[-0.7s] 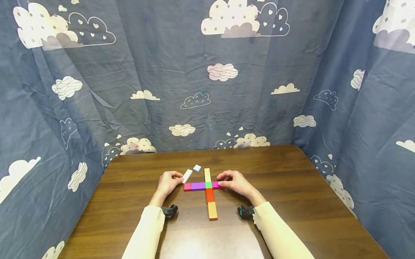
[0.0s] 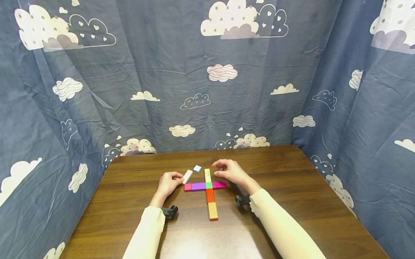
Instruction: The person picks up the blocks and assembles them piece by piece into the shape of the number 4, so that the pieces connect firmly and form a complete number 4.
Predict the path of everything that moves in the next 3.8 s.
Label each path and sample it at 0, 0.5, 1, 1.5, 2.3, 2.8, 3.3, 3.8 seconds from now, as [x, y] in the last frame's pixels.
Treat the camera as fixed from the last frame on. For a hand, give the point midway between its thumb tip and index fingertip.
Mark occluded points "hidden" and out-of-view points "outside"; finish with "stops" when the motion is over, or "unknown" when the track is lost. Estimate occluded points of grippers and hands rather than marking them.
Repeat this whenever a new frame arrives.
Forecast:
right hand: [220, 170] [210, 164] [205, 168] [203, 169] [200, 169] stops

